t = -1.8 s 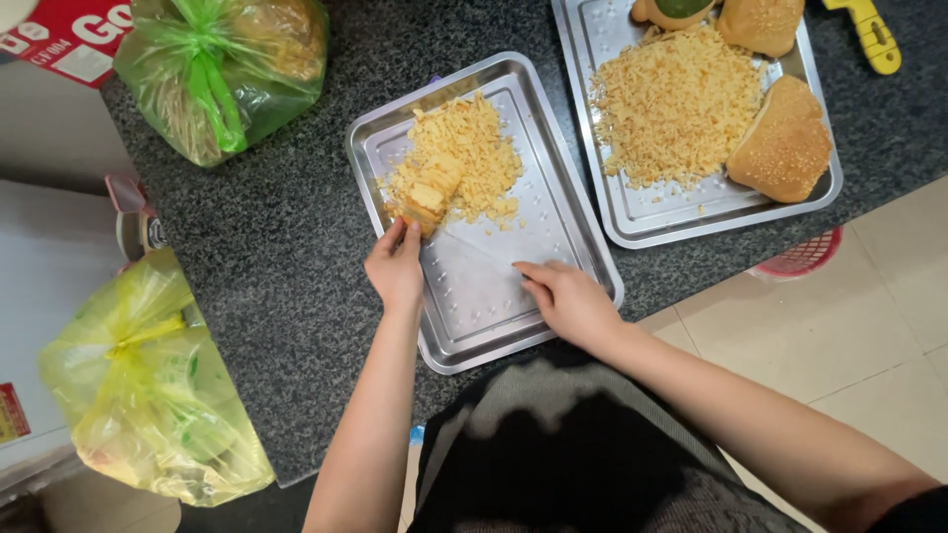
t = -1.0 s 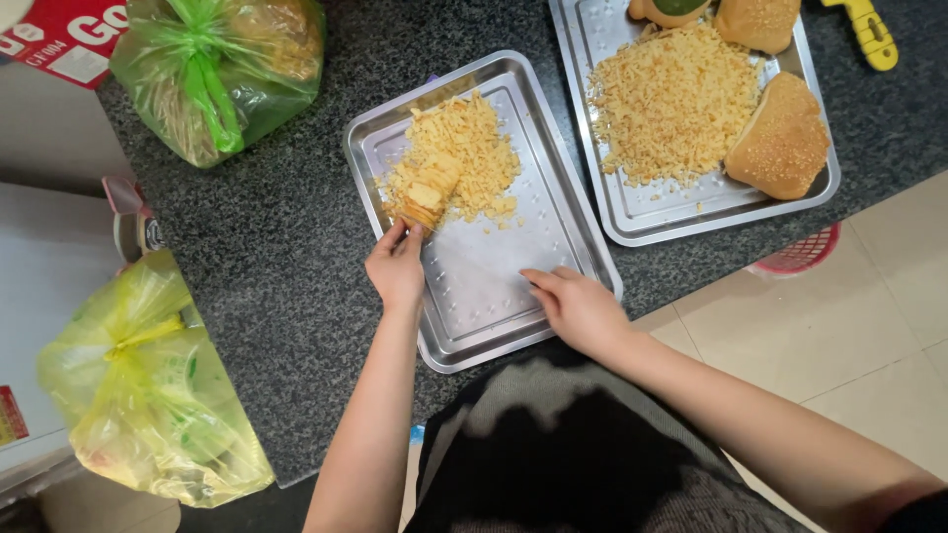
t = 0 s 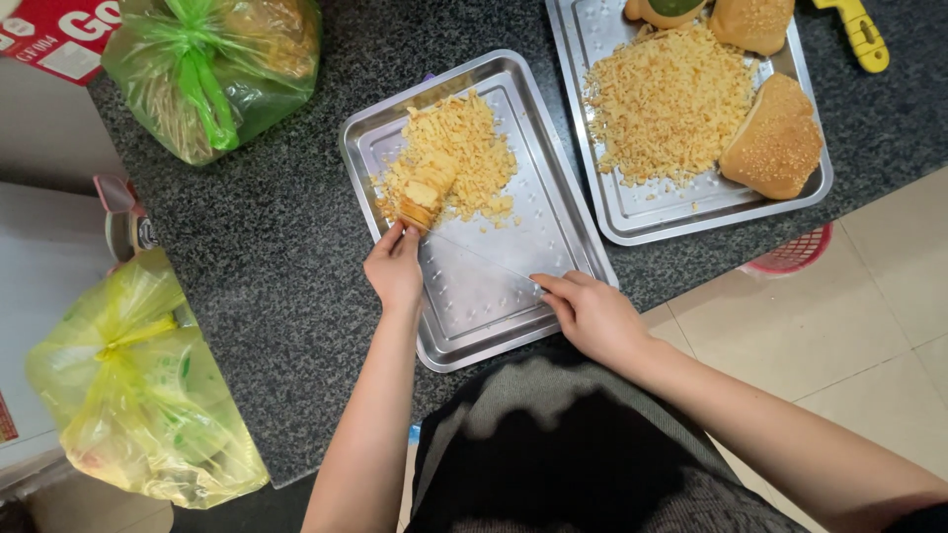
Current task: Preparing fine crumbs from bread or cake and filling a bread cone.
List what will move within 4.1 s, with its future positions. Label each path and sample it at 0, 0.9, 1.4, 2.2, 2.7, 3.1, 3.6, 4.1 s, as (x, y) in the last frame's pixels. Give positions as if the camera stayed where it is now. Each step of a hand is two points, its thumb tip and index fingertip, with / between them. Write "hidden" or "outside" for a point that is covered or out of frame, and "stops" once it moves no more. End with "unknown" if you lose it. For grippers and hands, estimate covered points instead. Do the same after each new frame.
long knife with black handle: (501, 266) (476, 257) (500, 271) (485, 260) (516, 247) (539, 214) (542, 200) (540, 209)
stack of bread slices: (422, 198) (424, 197) (421, 198) (422, 194) (432, 181) (435, 190) (427, 195) (430, 180)
left hand: (413, 225)/(396, 220) (419, 225)/(401, 220) (417, 229)/(400, 225) (421, 226)/(407, 222) (434, 216)/(420, 196) (456, 208)/(445, 178) (448, 184)/(443, 172) (449, 171)/(450, 168)
right hand: (548, 298)/(536, 282) (521, 287)/(507, 271) (549, 303)/(536, 286) (528, 290)/(516, 274) (552, 291)/(543, 266) (575, 269)/(562, 242) (597, 243)/(580, 218) (590, 260)/(575, 235)

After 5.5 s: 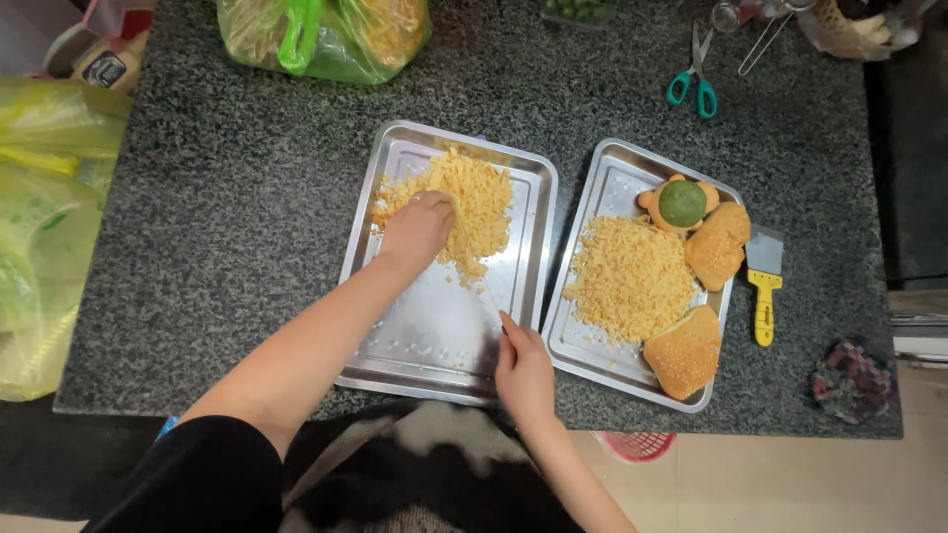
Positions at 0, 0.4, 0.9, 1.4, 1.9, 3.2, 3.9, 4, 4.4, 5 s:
long knife with black handle: (489, 290) (482, 282) (480, 280) (479, 278) (486, 280) (478, 282) (499, 275) (507, 272) (513, 286) (492, 284)
left hand: (453, 216)/(449, 218) (450, 219)/(448, 216) (449, 224)/(448, 210) (448, 225)/(447, 210) (446, 225)/(446, 218) (445, 225)/(448, 216) (426, 193)/(432, 188) (422, 177)/(427, 172) (438, 180)/(431, 179) (445, 201)/(446, 197)
right hand: (502, 340)/(500, 317) (499, 333)/(498, 309) (501, 334)/(498, 310) (497, 330)/(494, 308) (503, 335)/(499, 310) (501, 334)/(497, 309) (514, 344)/(513, 318) (521, 343)/(521, 317) (523, 353)/(524, 330) (506, 353)/(507, 328)

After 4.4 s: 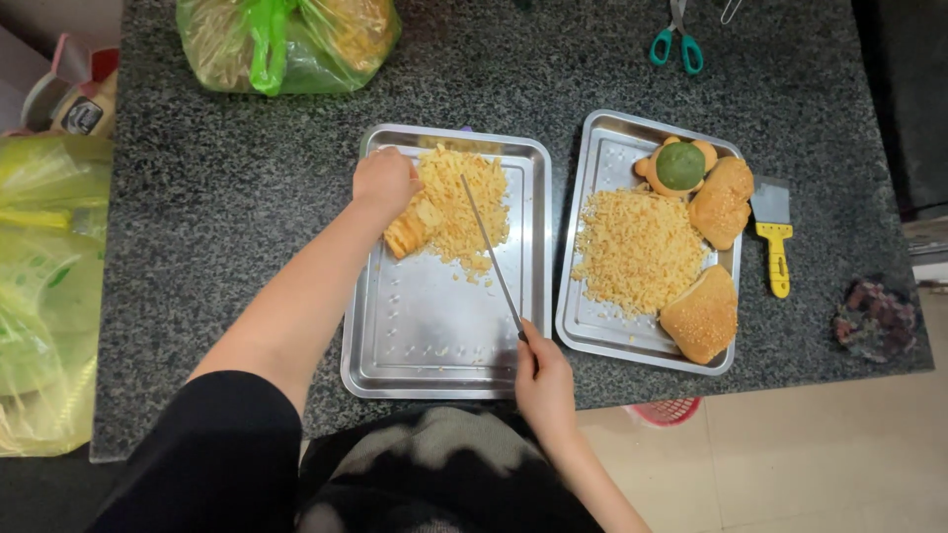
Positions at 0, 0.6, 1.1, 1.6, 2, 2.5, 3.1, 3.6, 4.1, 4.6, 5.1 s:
long knife with black handle: (502, 281) (480, 283) (470, 298) (472, 296) (473, 297) (470, 299) (469, 296) (467, 295) (465, 299) (467, 297) (476, 299)
left hand: (416, 186)/(409, 186) (421, 207)/(423, 203) (426, 238)/(428, 232) (426, 243)/(426, 235) (425, 243)/(425, 236) (425, 245)/(424, 237) (421, 245)/(420, 234) (420, 246)/(418, 237) (418, 247)/(416, 238) (417, 249)/(412, 235) (394, 263)/(395, 245)
right hand: (522, 346)/(521, 323) (505, 350)/(503, 324) (500, 354)/(495, 327) (498, 355)/(492, 327) (496, 353)/(491, 328) (495, 356)/(489, 331) (497, 354)/(485, 331) (495, 350)/(484, 327) (494, 352)/(482, 327) (496, 351)/(485, 324) (500, 351)/(490, 328)

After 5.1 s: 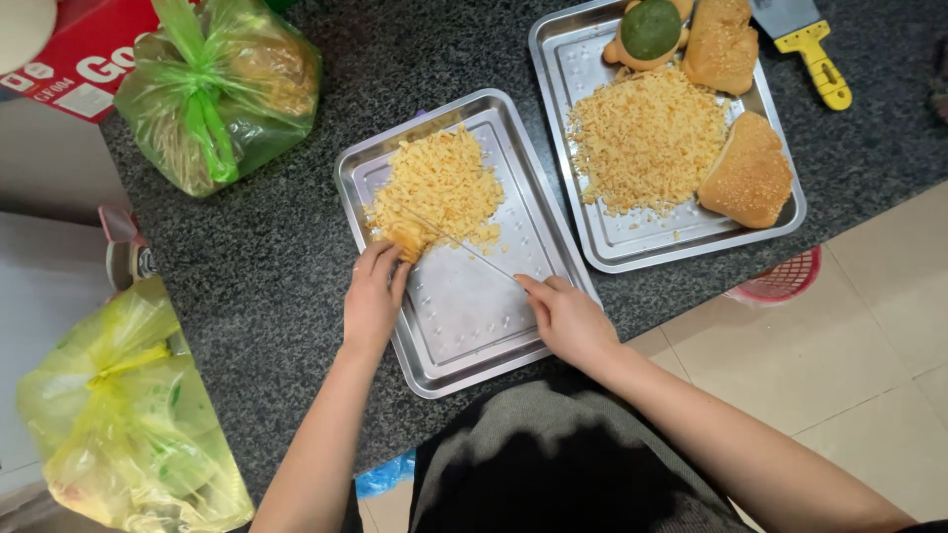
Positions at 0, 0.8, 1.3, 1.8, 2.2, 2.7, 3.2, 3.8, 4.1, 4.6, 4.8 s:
long knife with black handle: (490, 264) (484, 263) (484, 261) (482, 267) (480, 268) (478, 267) (480, 267) (481, 271) (479, 273) stops
left hand: (406, 267)/(399, 250) (422, 244)/(422, 231) (422, 246)/(418, 230) (422, 249)/(414, 237) (421, 249)/(413, 238) (420, 251)/(413, 241) (417, 260)/(407, 243) (418, 260)/(411, 245) (420, 262)/(410, 245) (417, 261)/(406, 255) (416, 260)/(408, 256)

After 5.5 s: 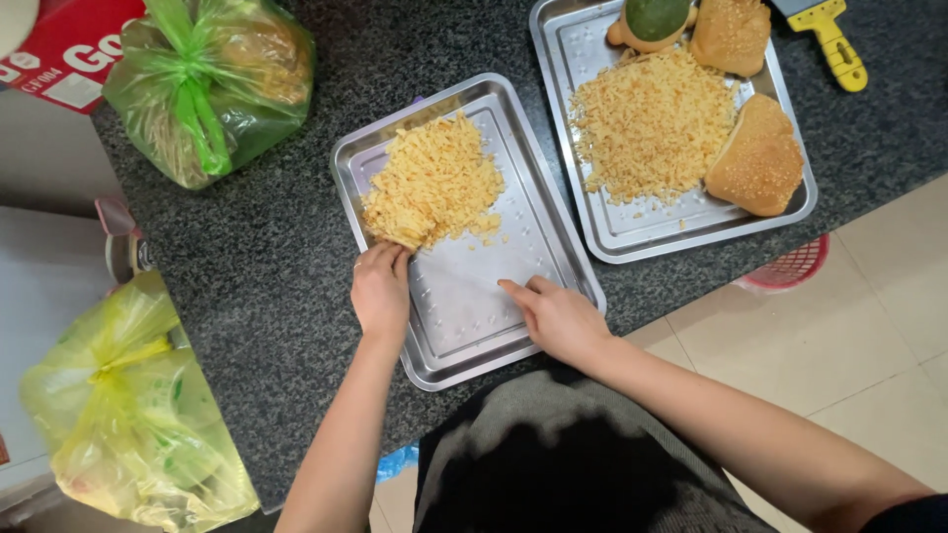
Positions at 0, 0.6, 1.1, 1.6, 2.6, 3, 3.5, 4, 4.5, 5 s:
long knife with black handle: (472, 272) (475, 277) (484, 283) (497, 280) (487, 225) (454, 237) (521, 257) (492, 278) (446, 271) (419, 261)
steel tray: (467, 231) (467, 231) (467, 231) (467, 231) (394, 233) (401, 233) stops
pile of yellow bread crumbs: (434, 179) (434, 179) (434, 179) (434, 179) (343, 242) (365, 276) (364, 269) (362, 269) (376, 266) (373, 267)
left hand: (409, 253)/(404, 253) (411, 258)/(407, 257) (408, 261)/(403, 260) (398, 263)/(398, 257) (398, 312)/(406, 295) (488, 298)/(468, 293) (441, 273)/(360, 257) (432, 277)/(366, 256) (394, 258)/(335, 232) (382, 265)/(341, 243)
right hand: (529, 307)/(504, 286) (532, 306)/(508, 286) (537, 309)/(519, 292) (548, 312)/(532, 293) (545, 285)/(539, 262) (518, 285)/(507, 261) (593, 280)/(584, 275) (536, 288)/(531, 284) (486, 285)/(485, 276) (482, 294)/(465, 273)

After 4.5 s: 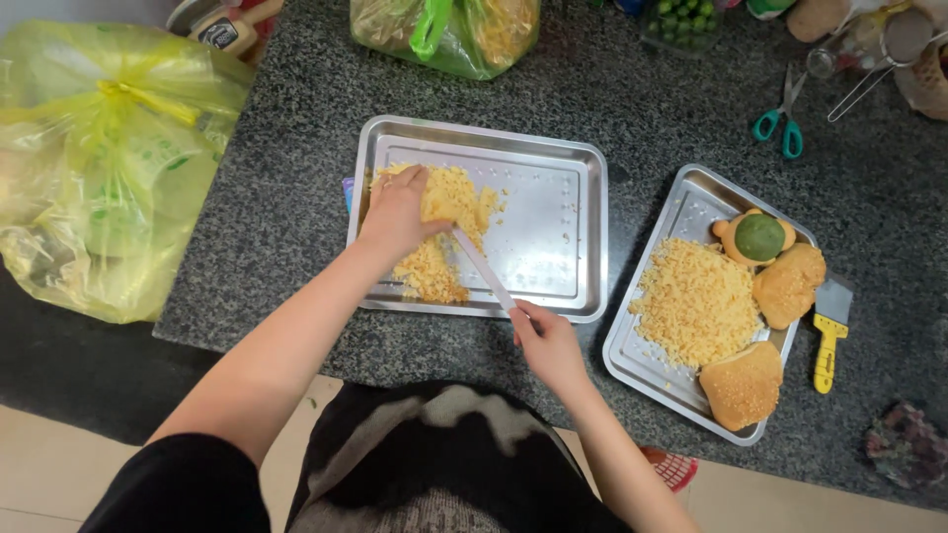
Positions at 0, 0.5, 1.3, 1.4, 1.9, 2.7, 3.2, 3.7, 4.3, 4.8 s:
long knife with black handle: (490, 278) (491, 254) (483, 260) (482, 259) (479, 258) (476, 263) (483, 266) (490, 257) (502, 263) (533, 268)
left hand: (454, 233)/(426, 173) (442, 230)/(428, 185) (433, 224)/(427, 198) (434, 226)/(428, 202) (432, 225)/(429, 204) (428, 223)/(423, 210) (431, 228)/(424, 209) (440, 231)/(433, 203) (447, 236)/(440, 206) (427, 273)/(394, 207)
right hand: (515, 315)/(513, 306) (518, 319)/(516, 294) (507, 305)/(502, 282) (509, 303)/(501, 282) (505, 304)/(498, 282) (507, 308)/(501, 287) (514, 311)/(508, 292) (519, 312)/(516, 292) (527, 306)/(524, 287) (558, 333)/(556, 319)

